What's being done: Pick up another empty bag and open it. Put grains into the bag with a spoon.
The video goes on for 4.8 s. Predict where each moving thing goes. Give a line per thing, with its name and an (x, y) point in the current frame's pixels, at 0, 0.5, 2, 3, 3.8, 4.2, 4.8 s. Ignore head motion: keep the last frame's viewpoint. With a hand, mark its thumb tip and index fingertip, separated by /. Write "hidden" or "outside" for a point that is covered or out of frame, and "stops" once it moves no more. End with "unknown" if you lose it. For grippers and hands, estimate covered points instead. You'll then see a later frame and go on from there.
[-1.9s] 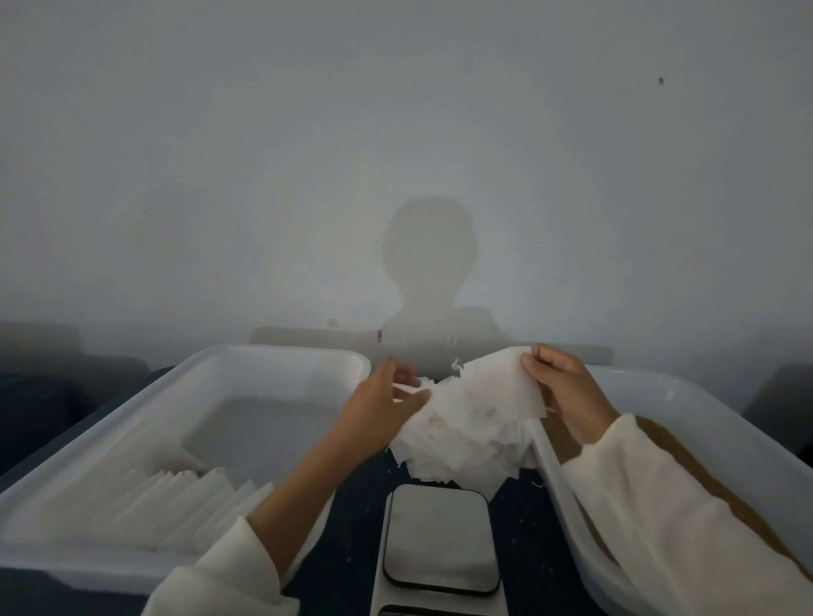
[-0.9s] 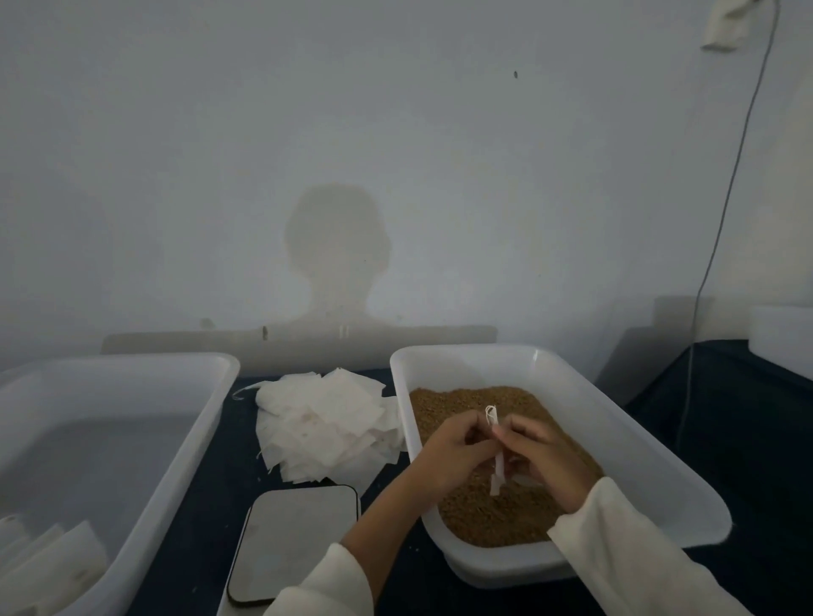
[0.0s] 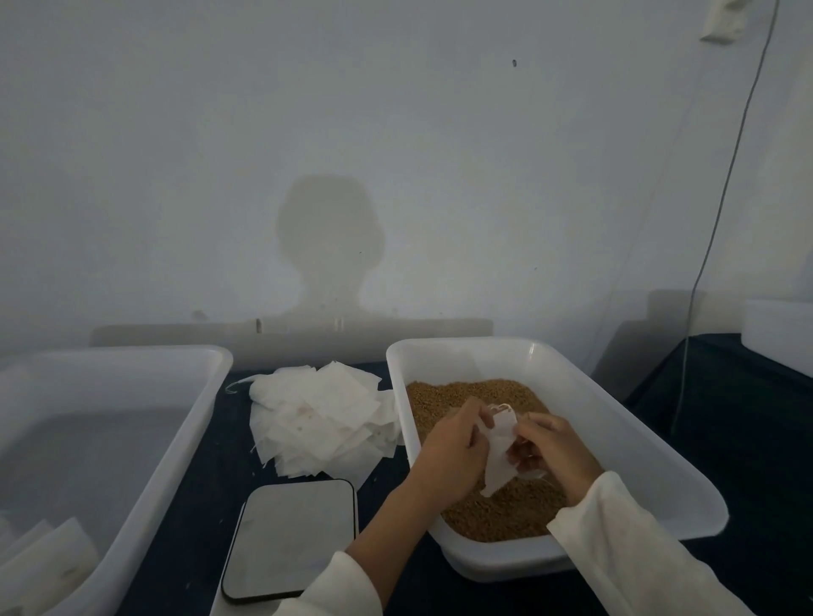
white drawstring filter bag: (498, 450) (484, 471) (453, 396) (482, 465) (473, 452) (476, 457) (477, 462)
clear plastic scoop: (531, 470) (527, 454) (557, 435) (545, 397) (549, 419) (551, 430) (531, 392)
left hand: (483, 426)/(493, 432) (489, 431)/(486, 434) (443, 412)/(462, 389) (496, 440)/(495, 435) (461, 418)/(472, 419) (468, 419)/(475, 418) (479, 427)/(481, 424)
right hand: (513, 428)/(502, 438) (538, 452)/(552, 450) (597, 439)/(591, 439) (575, 379)/(566, 371) unknown

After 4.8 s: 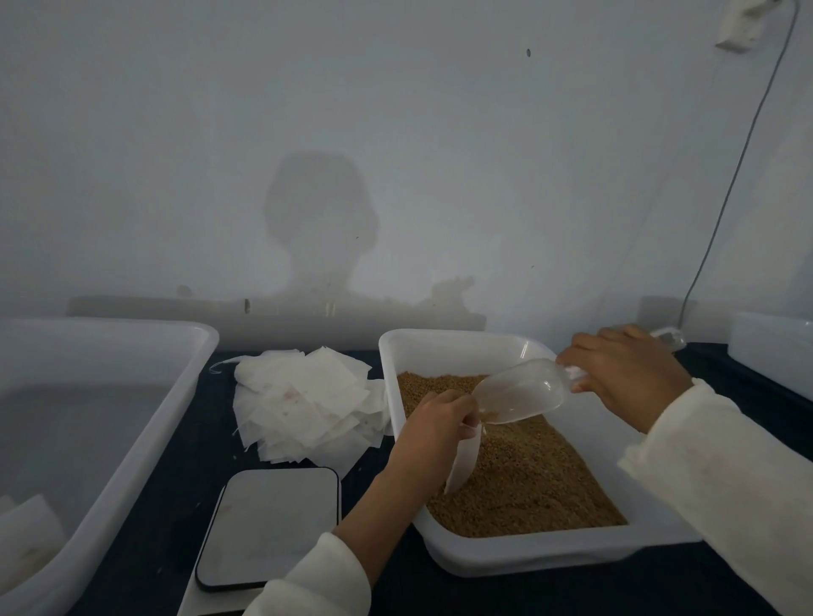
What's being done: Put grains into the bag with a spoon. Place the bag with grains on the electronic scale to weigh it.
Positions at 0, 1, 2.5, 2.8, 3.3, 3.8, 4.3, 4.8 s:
white drawstring filter bag: (465, 457) (461, 433) (289, 486) (289, 491) (289, 491) (291, 484) (293, 476) (431, 403)
clear plastic scoop: (526, 390) (501, 450) stops
left hand: (470, 422)/(472, 419) (445, 397)/(452, 400) (261, 464)/(251, 443) (225, 456)/(218, 442) (227, 463)/(226, 450) (295, 489)/(276, 433) (293, 449)/(288, 434) (415, 366)/(403, 375)
right hand: (561, 377)/(545, 362) (490, 438)/(494, 410) (313, 465)/(312, 440) (338, 467)/(340, 434) (340, 473)/(337, 447) (310, 467)/(315, 440) (305, 452)/(313, 431) (424, 450)/(427, 415)

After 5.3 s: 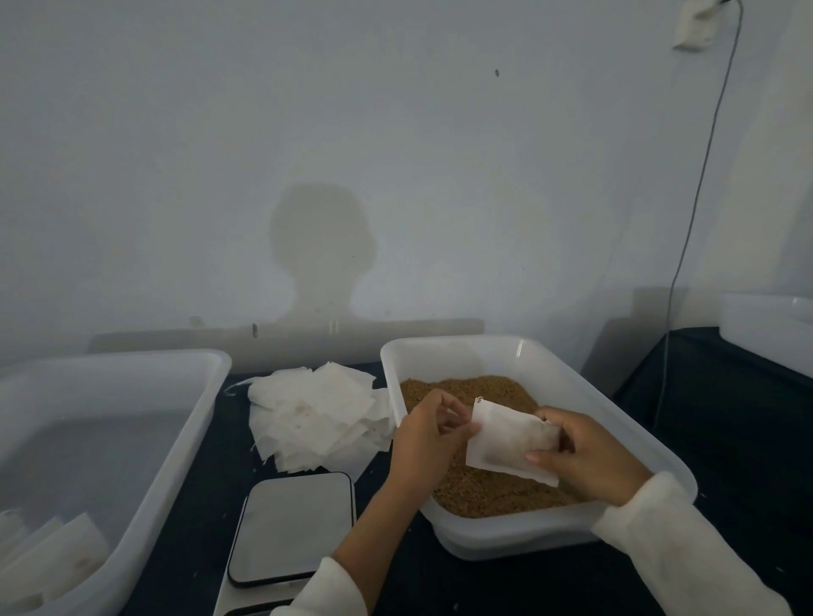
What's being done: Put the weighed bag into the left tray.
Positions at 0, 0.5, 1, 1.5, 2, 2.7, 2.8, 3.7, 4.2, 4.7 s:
white drawstring filter bag: (512, 442) (522, 436) (520, 436) (521, 433) (514, 425) (517, 431) (517, 429) (363, 427) (300, 495) (297, 503)
left hand: (478, 422)/(467, 418) (490, 435)/(481, 438) (494, 444)/(481, 449) (491, 440)/(480, 444) (485, 422)/(479, 420) (488, 431)/(472, 444) (486, 425)/(476, 435) (347, 394)/(338, 389) (293, 460)/(286, 452) (258, 453)/(255, 436)
right hand: (519, 458)/(513, 427) (532, 446)/(527, 428) (530, 436)/(528, 426) (531, 427)/(526, 419) (525, 431)/(519, 418) (528, 432)/(523, 423) (527, 436)/(523, 426) (359, 407)/(358, 395) (305, 465)/(306, 461) (348, 448)/(344, 426)

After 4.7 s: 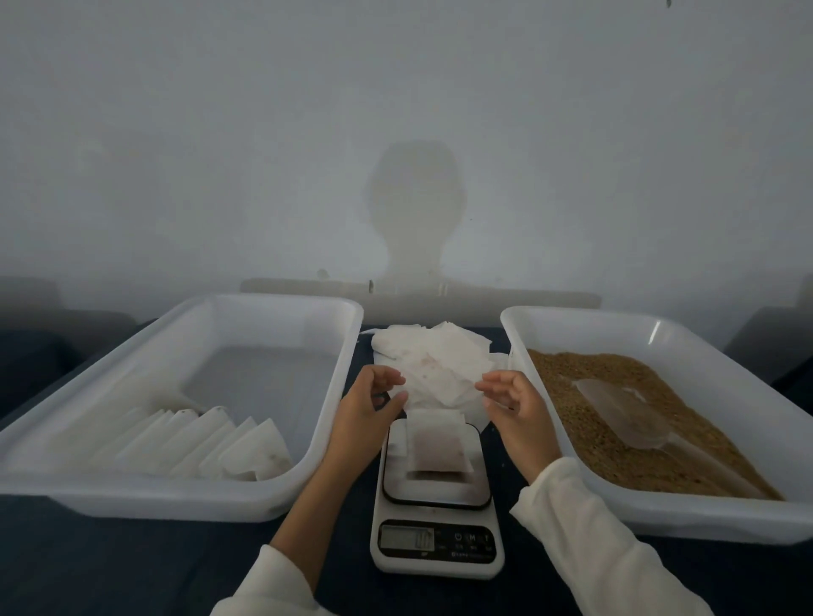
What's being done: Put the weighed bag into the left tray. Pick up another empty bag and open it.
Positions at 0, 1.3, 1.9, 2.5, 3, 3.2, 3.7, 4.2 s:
white drawstring filter bag: (437, 443) (440, 418) (217, 355) (175, 396) hidden hidden hidden hidden
left hand: (403, 393)/(400, 378) (439, 393)/(438, 397) (210, 334)/(201, 339) (158, 395)/(157, 385) (219, 338)/(220, 334) (233, 343)/(232, 340) (242, 356)/(241, 354) (296, 326)/(298, 324)
right hand: (483, 402)/(481, 381) (446, 381)/(448, 372) (357, 382)/(340, 381) (317, 404)/(299, 408) (387, 361)/(372, 356) (437, 353)/(442, 336) (450, 363)/(451, 354) (463, 350)/(468, 360)

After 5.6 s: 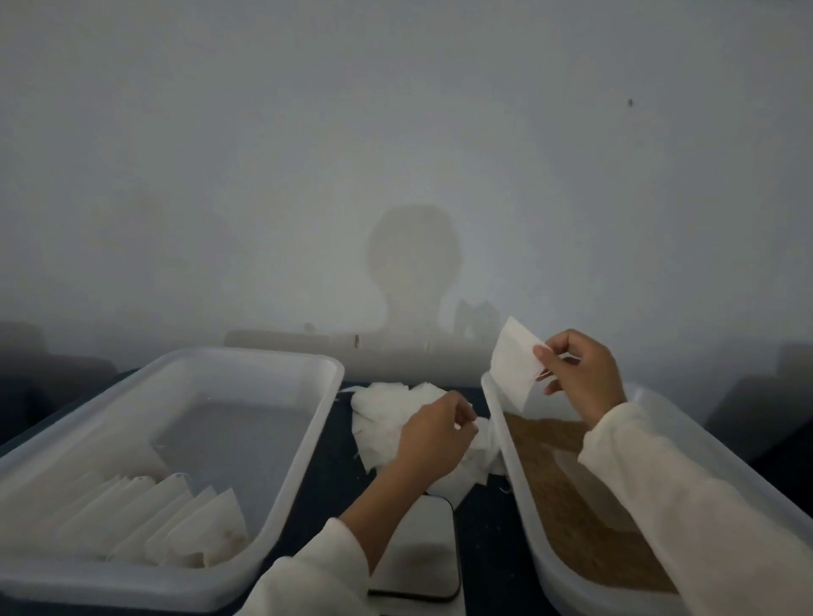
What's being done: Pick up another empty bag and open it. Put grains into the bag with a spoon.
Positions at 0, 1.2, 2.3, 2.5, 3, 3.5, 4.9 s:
white drawstring filter bag: (517, 363) (616, 480) (621, 486) (620, 499) (586, 492) (574, 441) (583, 494)
clear plastic scoop: (597, 493) (597, 493) (639, 513) (640, 508) (684, 509) (639, 520) (655, 465)
left hand: (479, 419)/(475, 417) (627, 484)/(620, 490) (608, 454)/(604, 451) (604, 450)/(602, 457) (577, 453)/(580, 448) (568, 447)/(574, 435) (595, 480)/(585, 475)
right hand: (543, 351)/(549, 360) (613, 474)/(603, 487) (622, 530)/(633, 508) (629, 522)/(631, 506) (730, 499)/(732, 501) (663, 513)/(651, 508) (706, 468)/(699, 452)

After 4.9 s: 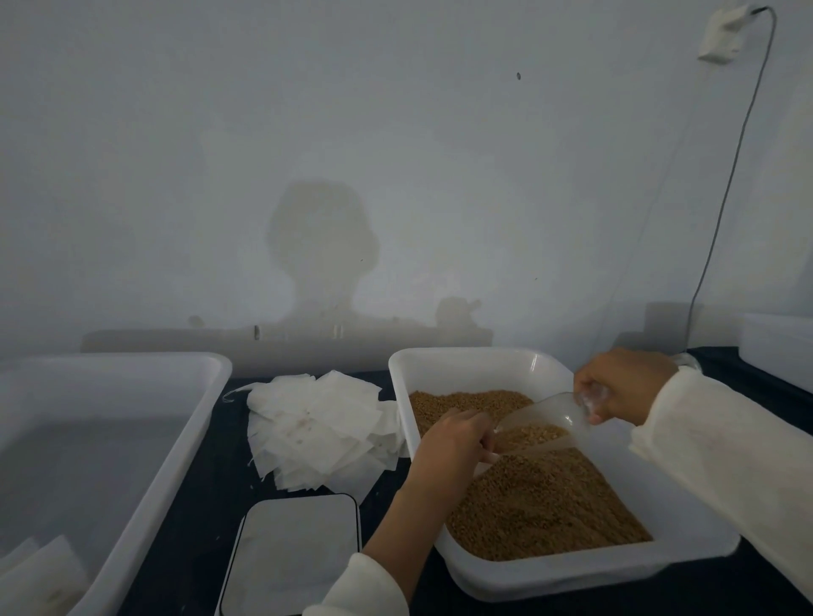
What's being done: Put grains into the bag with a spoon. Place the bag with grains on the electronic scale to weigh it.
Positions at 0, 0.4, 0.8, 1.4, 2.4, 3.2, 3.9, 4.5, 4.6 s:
white drawstring filter bag: (483, 462) (483, 463) (483, 451) (476, 440) (334, 447) (303, 520) stops
clear plastic scoop: (544, 424) (543, 422) (542, 411) (523, 453) (511, 464) stops
left hand: (493, 447)/(484, 444) (493, 448)/(484, 445) (474, 430)/(475, 430) (463, 414)/(466, 419) (324, 435)/(326, 431) (259, 482)/(253, 469) (264, 488)/(263, 469) (307, 470)/(301, 470) (313, 461)/(312, 458)
right hand: (585, 421)/(580, 407) (587, 419)/(583, 407) (591, 419)/(596, 413) (547, 464)/(553, 450) (344, 429)/(360, 443) (362, 482)/(356, 455) (346, 487)/(347, 459) (313, 484)/(322, 457) (311, 478)/(325, 452)

